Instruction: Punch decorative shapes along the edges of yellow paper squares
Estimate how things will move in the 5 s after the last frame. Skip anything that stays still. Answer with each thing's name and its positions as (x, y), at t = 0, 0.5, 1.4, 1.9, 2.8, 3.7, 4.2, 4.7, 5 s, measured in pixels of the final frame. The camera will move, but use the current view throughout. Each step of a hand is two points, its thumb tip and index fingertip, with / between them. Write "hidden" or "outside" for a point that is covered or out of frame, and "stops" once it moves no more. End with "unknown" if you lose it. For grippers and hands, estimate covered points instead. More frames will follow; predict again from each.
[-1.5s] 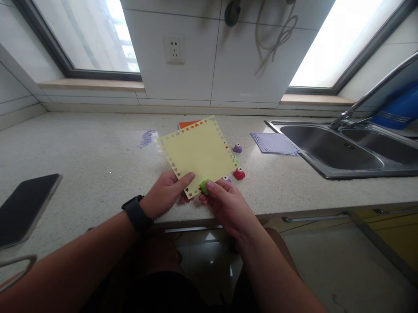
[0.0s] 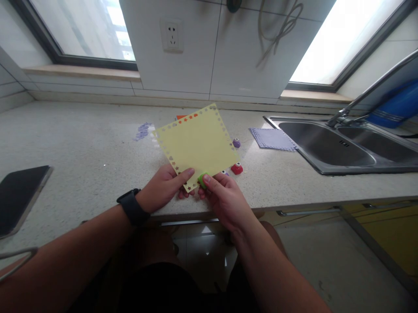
yellow paper square: (197, 146) (192, 143) (191, 144) (194, 146) (199, 150) (206, 160) (206, 161) (199, 158) (170, 135)
green craft punch: (202, 182) (209, 177) (214, 187) (209, 182) (211, 185) stops
left hand: (196, 170)/(195, 186) (190, 165)/(191, 175) (175, 157)/(186, 149) (176, 157)/(189, 151) (178, 161)/(191, 155) (183, 166)/(197, 159) (184, 168)/(198, 163) (192, 171)/(195, 165) (168, 150)/(168, 142)
right hand: (203, 175)/(199, 180) (213, 169)/(208, 176) (211, 187)/(216, 187) (207, 182)/(207, 177) (228, 162)/(230, 164) (224, 171)/(216, 164) (223, 173)/(216, 164) (233, 167)/(227, 161) (255, 144)/(252, 139)

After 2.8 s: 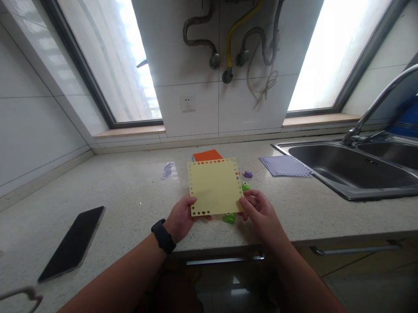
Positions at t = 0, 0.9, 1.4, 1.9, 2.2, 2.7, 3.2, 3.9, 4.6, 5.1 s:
yellow paper square: (215, 187) (222, 196) (222, 196) (215, 194) (191, 175) (183, 173) (185, 174) (184, 174) (177, 179) (176, 181)
purple craft punch: hidden hidden hidden hidden (220, 181) (220, 181) (219, 178) (225, 160) (227, 170) (225, 172)
left hand: (199, 198)/(208, 191) (203, 202)/(214, 194) (204, 204)/(215, 198) (211, 206)/(213, 200) (190, 189)/(189, 181) (184, 185)/(184, 181) (186, 185)/(185, 182) (189, 187)/(186, 182) (189, 186)/(187, 186) (190, 187)/(187, 187)
right hand: (240, 197)/(243, 198) (238, 205)/(231, 198) (238, 206)/(231, 198) (246, 201)/(240, 195) (260, 179)/(257, 175) (227, 177)/(218, 176) (218, 178)/(216, 177) (226, 160)/(229, 160) (223, 182)/(222, 169) (221, 184)/(220, 171)

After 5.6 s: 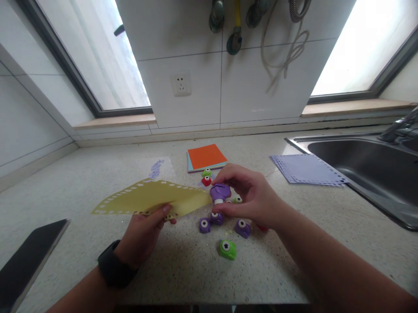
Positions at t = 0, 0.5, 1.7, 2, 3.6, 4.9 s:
yellow paper square: (153, 199) (150, 208) (147, 212) (143, 210) (151, 185) (172, 187)
purple craft punch: (219, 193) (217, 195) (218, 194) (216, 193) (210, 191) (196, 204)
left hand: (171, 203)/(169, 199) (170, 204)/(170, 201) (168, 206)/(169, 200) (166, 203)/(167, 198) (174, 204)/(173, 198) (183, 206)/(190, 212)
right hand: (213, 212)/(213, 187) (212, 212)/(210, 188) (213, 210)/(209, 188) (212, 208)/(209, 187) (202, 205)/(209, 187) (197, 204)/(197, 203)

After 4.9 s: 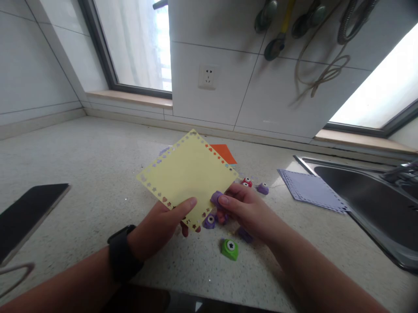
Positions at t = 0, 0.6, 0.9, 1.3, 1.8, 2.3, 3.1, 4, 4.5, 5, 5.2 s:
purple craft punch: (217, 199) (217, 200) (215, 204) (213, 205) (213, 205) (212, 206) (213, 206) (214, 205) (225, 193) (235, 184) (238, 180)
left hand: (198, 198)/(202, 205) (205, 214)/(205, 229) (204, 215)/(202, 231) (205, 217)/(205, 230) (205, 218)/(202, 230) (205, 217)/(204, 228) (207, 220)/(205, 228) (205, 218)/(202, 230) (205, 220)/(204, 231) (197, 206)/(206, 214) (190, 200)/(201, 198)
right hand: (216, 199)/(212, 198) (215, 200)/(212, 202) (212, 205)/(211, 210) (210, 204)/(208, 211) (209, 204)/(209, 211) (208, 205)/(209, 211) (207, 206)/(211, 212) (208, 205)/(209, 208) (223, 187)/(225, 197) (233, 177)/(233, 187) (237, 172)/(234, 179)

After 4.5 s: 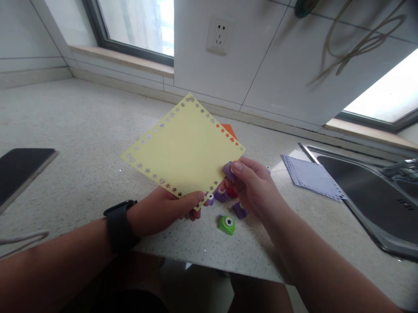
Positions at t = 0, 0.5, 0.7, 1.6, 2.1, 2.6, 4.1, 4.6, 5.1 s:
yellow paper square: (184, 149) (190, 142) (191, 141) (195, 145) (196, 150) (180, 137) (175, 134) (179, 136) (180, 136)
purple craft punch: (230, 170) (242, 162) (245, 158) (243, 153) (236, 161) hidden (231, 177) stops
purple craft punch: (235, 163) (235, 163) (235, 163) (235, 163) (235, 163) (235, 163) (235, 163) (238, 159) (260, 147)
left hand: (206, 196)/(203, 206) (199, 180)/(208, 190) (191, 175)/(203, 174) (185, 173)/(197, 165) (185, 172)/(195, 166) (175, 162)/(186, 156) (178, 165)/(180, 157) (180, 165)/(182, 158) (191, 173)/(187, 162)
right hand: (230, 162)/(229, 174) (242, 152)/(239, 164) (247, 148)/(241, 156) (237, 155)/(243, 147) (231, 162)/(238, 161) (228, 171)/(234, 171) (250, 153)/(247, 155) (232, 158)/(237, 158) (251, 147)/(258, 146)

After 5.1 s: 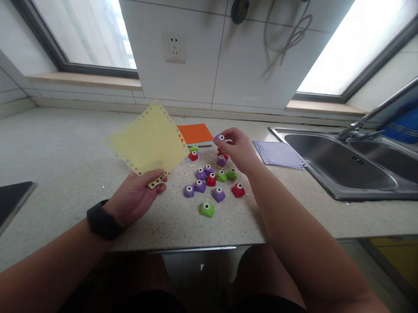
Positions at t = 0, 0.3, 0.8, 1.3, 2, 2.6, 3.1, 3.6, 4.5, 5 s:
yellow paper square: (149, 143) (152, 146) (157, 147) (166, 149) (172, 161) (172, 163) (170, 162) (146, 150) (128, 147) (126, 147)
purple craft punch: (219, 139) (219, 139) (218, 141) (218, 139) (226, 144) (224, 148) (221, 150) (211, 158) (206, 168) (203, 169)
left hand: (166, 172)/(160, 165) (168, 175)/(165, 169) (171, 177)/(168, 172) (175, 182)/(173, 175) (174, 181)/(171, 197) (175, 182)/(171, 198) (174, 181)/(170, 198) (167, 172)/(168, 180) (161, 165)/(162, 163) (160, 166)/(161, 164)
right hand: (215, 140)/(222, 138) (214, 141)/(221, 137) (214, 143)/(220, 140) (213, 142)/(221, 135) (219, 160)/(229, 136) (217, 164)/(228, 140) (212, 168)/(224, 143) (204, 177)/(212, 151) (198, 185)/(214, 161) (195, 185)/(214, 163)

